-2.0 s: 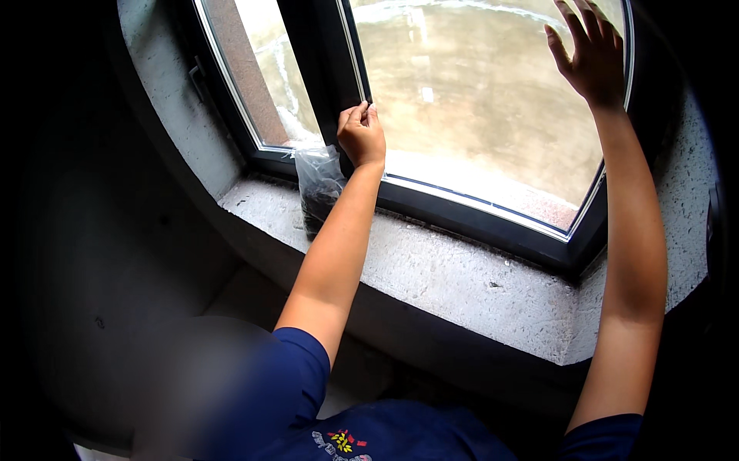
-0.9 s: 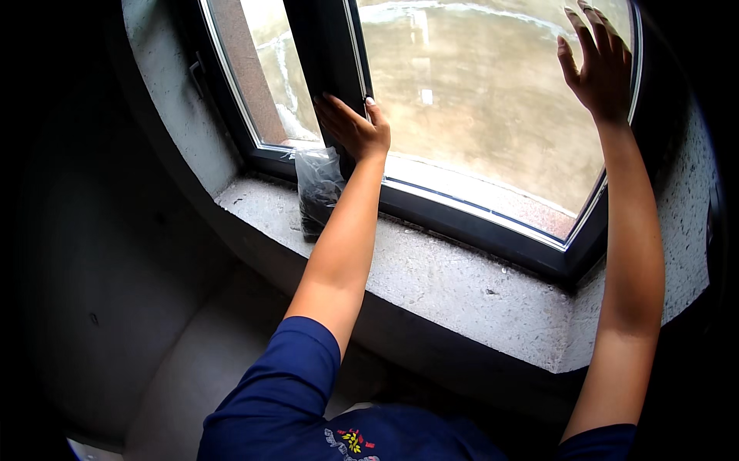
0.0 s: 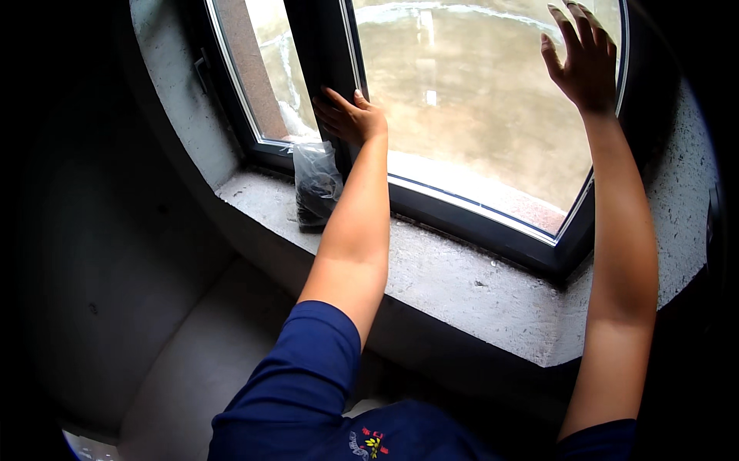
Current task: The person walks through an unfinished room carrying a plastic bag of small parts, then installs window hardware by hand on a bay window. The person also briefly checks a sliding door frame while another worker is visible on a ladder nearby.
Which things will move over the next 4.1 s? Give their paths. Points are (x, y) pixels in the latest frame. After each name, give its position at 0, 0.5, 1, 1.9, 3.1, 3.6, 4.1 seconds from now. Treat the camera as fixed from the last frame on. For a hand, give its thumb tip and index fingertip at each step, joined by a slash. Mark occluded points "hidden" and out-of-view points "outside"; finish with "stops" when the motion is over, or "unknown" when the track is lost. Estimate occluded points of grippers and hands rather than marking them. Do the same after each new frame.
left hand: (357, 93)/(322, 89) (361, 99)/(323, 89) (363, 105)/(327, 92) outside outside (242, 438)/(241, 439) outside
right hand: (556, 40)/(562, 13) (557, 38)/(563, 11) (550, 36)/(555, 8) outside (388, 415)/(388, 411) (324, 402)/(329, 398) (306, 390)/(311, 387)

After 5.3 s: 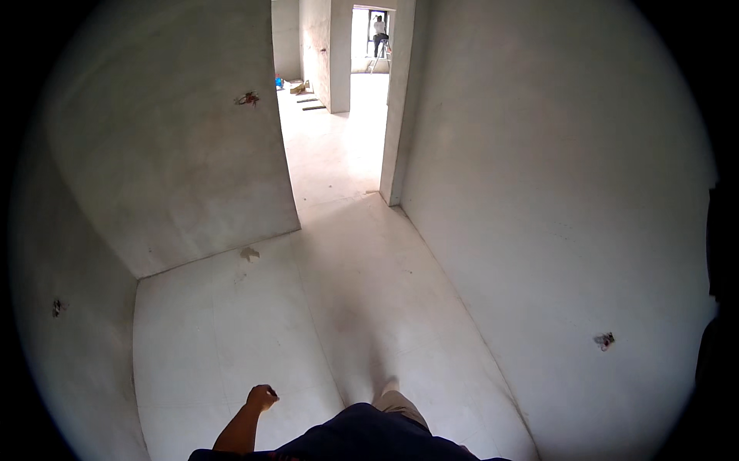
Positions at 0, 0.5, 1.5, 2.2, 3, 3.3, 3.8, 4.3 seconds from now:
left hand: (279, 398)/(274, 397) (284, 320)/(282, 323) (299, 177)/(295, 180) (307, 147)/(304, 149) (330, 123)/(327, 126) (335, 123)/(331, 127) (359, 91)/(358, 92) (374, 77)/(376, 80)
right hand: (443, 448)/(446, 450) (423, 281)/(427, 281) (396, 213)/(400, 217) (377, 158)/(379, 161) (390, 124)/(391, 126) (397, 135)/(398, 137) (399, 128)/(400, 129) (400, 79)/(403, 81)

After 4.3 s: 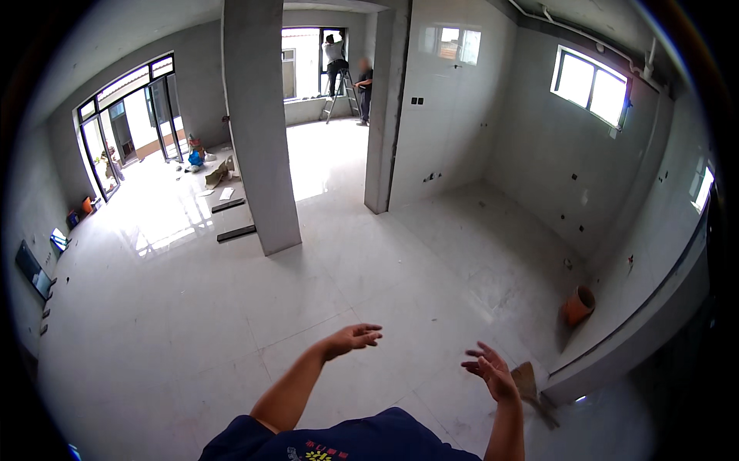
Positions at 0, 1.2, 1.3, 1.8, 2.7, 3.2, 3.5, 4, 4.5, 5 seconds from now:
left hand: (372, 332)/(376, 327) (253, 428)/(252, 431) (259, 428)/(256, 430) (345, 386)/(341, 384) (324, 395)/(321, 394) (280, 423)/(275, 422) (279, 414)/(274, 414) (300, 367)/(294, 369) (304, 337)/(298, 341) (316, 274)/(310, 277)
right hand: (484, 357)/(485, 342) outside outside (443, 425)/(446, 427) (436, 437)/(436, 436) (437, 443)/(438, 444) (432, 427)/(434, 427) (432, 389)/(435, 391) (423, 322)/(426, 326) (433, 291)/(437, 295)

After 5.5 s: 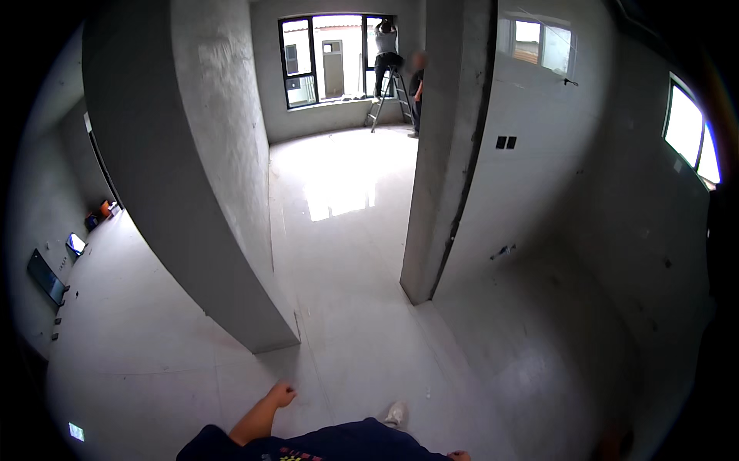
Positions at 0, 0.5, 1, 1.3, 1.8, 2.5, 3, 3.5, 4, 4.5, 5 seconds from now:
left hand: (300, 396)/(296, 393) (271, 380)/(266, 382) (282, 294)/(278, 297) (266, 274)/(262, 280) (270, 250)/(266, 256) (290, 194)/(288, 196) (275, 197)/(272, 200) (289, 183)/(286, 186) (294, 152)/(292, 154) (293, 142)/(290, 144) (285, 139)/(283, 142)
right hand: (450, 452)/(450, 455) (435, 295)/(438, 296) (417, 224)/(418, 225) (405, 187)/(404, 189) (378, 152)/(379, 151) (372, 139)/(375, 139) (361, 131)/(363, 130) (345, 133)/(345, 133) (371, 164)/(373, 165) (343, 127)/(343, 127) (337, 133)/(338, 134)

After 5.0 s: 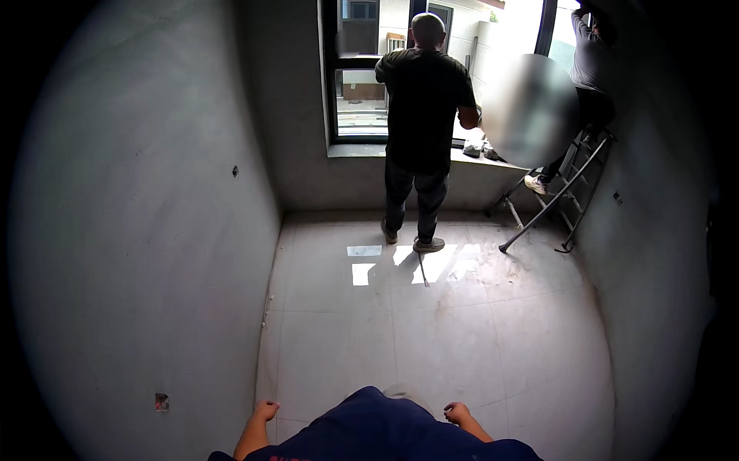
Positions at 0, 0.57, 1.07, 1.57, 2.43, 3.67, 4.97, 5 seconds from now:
left hand: (279, 404)/(274, 406) (268, 301)/(263, 304) (273, 183)/(271, 182) (308, 81)/(305, 74) (319, 65)/(311, 53) (318, 62)/(315, 54) (332, 61)/(332, 54) (332, 61)/(332, 54)
right hand: (443, 412)/(444, 409) (414, 290)/(411, 287) (361, 190)/(362, 190) (377, 116)/(377, 118) (361, 61)/(361, 60) (363, 59)/(359, 58) (356, 64)/(356, 63) (356, 64)/(356, 63)

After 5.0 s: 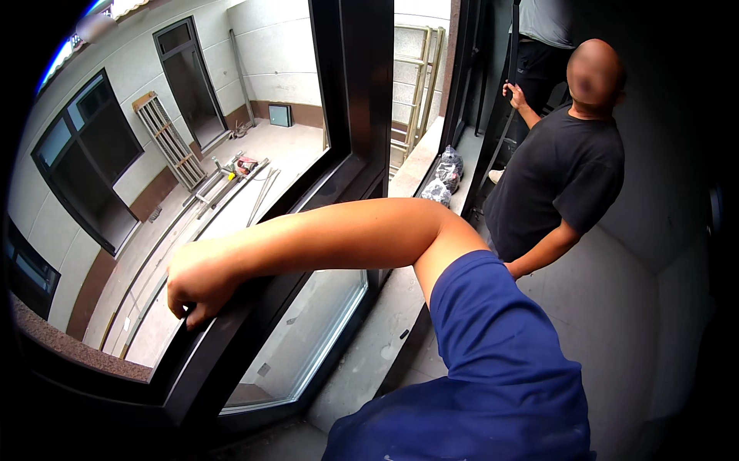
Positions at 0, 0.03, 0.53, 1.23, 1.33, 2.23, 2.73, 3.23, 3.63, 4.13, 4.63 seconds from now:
left hand: outside outside outside outside outside outside outside (542, 448)/(542, 424) (622, 407)/(622, 419) (635, 364)/(631, 378) (642, 397)/(640, 392)

